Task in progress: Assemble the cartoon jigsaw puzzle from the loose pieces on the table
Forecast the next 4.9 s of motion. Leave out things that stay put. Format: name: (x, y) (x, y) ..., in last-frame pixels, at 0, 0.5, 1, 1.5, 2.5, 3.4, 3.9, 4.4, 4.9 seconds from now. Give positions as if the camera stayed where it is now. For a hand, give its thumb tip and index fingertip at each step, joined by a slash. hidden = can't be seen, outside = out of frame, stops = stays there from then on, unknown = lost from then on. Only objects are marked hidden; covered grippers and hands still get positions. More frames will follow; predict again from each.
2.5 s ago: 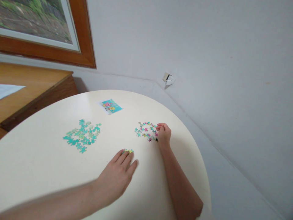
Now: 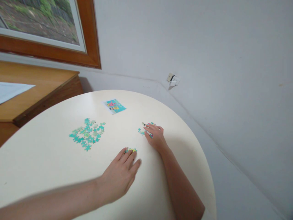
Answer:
left hand: (136, 172)/(140, 162) (136, 172)/(140, 162) (136, 172)/(140, 161) (136, 172)/(140, 162) (136, 172)/(140, 162) (136, 171)/(140, 161) (136, 172)/(140, 161) (136, 171)/(140, 162) (133, 163)/(135, 156)
right hand: (146, 132)/(142, 129) (157, 129)/(152, 125) (157, 130)/(153, 125) (150, 129)/(147, 124) (150, 128)/(147, 126) (153, 127)/(151, 124) (151, 127)/(147, 128) (153, 127)/(150, 125) (155, 128)/(151, 124)

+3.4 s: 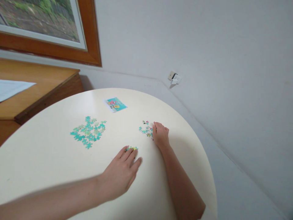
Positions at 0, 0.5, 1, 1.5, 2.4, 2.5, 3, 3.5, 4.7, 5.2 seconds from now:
partly assembled yellow cartoon puzzle section: (133, 149) (133, 149) (133, 149) (134, 149) (128, 140) stops
teal and yellow puzzle piece: hidden hidden hidden (156, 128) (136, 136) (136, 136) (134, 140) (133, 141) stops
left hand: (137, 169)/(141, 160) (137, 170)/(141, 160) (137, 170)/(141, 160) (134, 161)/(136, 154) (132, 160)/(132, 145) stops
right hand: (154, 126)/(152, 123) (152, 126)/(148, 127) (154, 125)/(151, 123) (156, 126)/(152, 123) (135, 133)/(136, 133) (135, 134)/(136, 134) (133, 136)/(133, 137) (130, 137)/(132, 139) (132, 138)/(133, 140) (132, 138)/(133, 140)

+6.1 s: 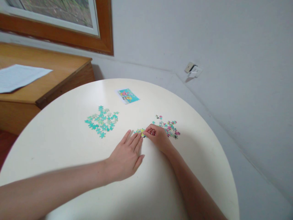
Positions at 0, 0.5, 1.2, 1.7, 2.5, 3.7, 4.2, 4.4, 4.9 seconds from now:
partly assembled yellow cartoon puzzle section: (141, 132) (141, 132) (142, 133) (142, 134) (143, 136) stops
teal and yellow puzzle piece: (144, 135) (145, 135) (145, 136) (145, 137) (146, 140) stops
right hand: (144, 132)/(145, 133) (148, 129)/(145, 129) (147, 131)/(144, 130) (148, 131)/(146, 132) (147, 130)/(151, 135) stops

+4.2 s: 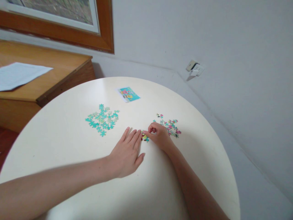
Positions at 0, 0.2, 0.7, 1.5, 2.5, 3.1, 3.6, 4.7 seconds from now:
teal and yellow puzzle piece: (147, 139) (147, 139) (147, 140) (147, 139) (148, 146) stops
left hand: (145, 153)/(142, 135) (145, 153)/(142, 135) (145, 153)/(144, 136) (144, 154)/(146, 139) (143, 150)/(144, 147) (140, 154)/(142, 151) (140, 153)/(145, 145) (142, 154)/(144, 146)

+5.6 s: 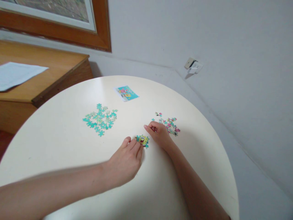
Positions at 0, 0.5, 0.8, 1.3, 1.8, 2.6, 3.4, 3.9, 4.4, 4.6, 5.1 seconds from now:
left hand: (138, 155)/(141, 148) (139, 155)/(141, 149) (138, 156)/(140, 150) (139, 157)/(141, 150) (141, 157)/(144, 145) stops
right hand: (145, 126)/(152, 132) (145, 125)/(151, 133) (145, 125)/(152, 132) (145, 125)/(152, 132) (145, 126)/(151, 132) (145, 126)/(151, 133) (155, 120)/(154, 115) (155, 120)/(152, 118) stops

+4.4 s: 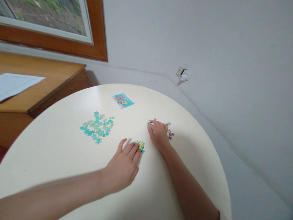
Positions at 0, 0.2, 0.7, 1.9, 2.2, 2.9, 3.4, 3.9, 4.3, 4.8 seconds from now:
puzzle piece with black and white patch: (150, 122) (149, 121) (149, 121) (147, 121) (142, 125) (141, 129) (142, 131) stops
right hand: (149, 126)/(146, 124) (149, 126)/(146, 124) (150, 126)/(146, 124) (147, 128)/(144, 124) (145, 131)/(140, 129) (143, 132)/(142, 131) (142, 133)/(141, 130) stops

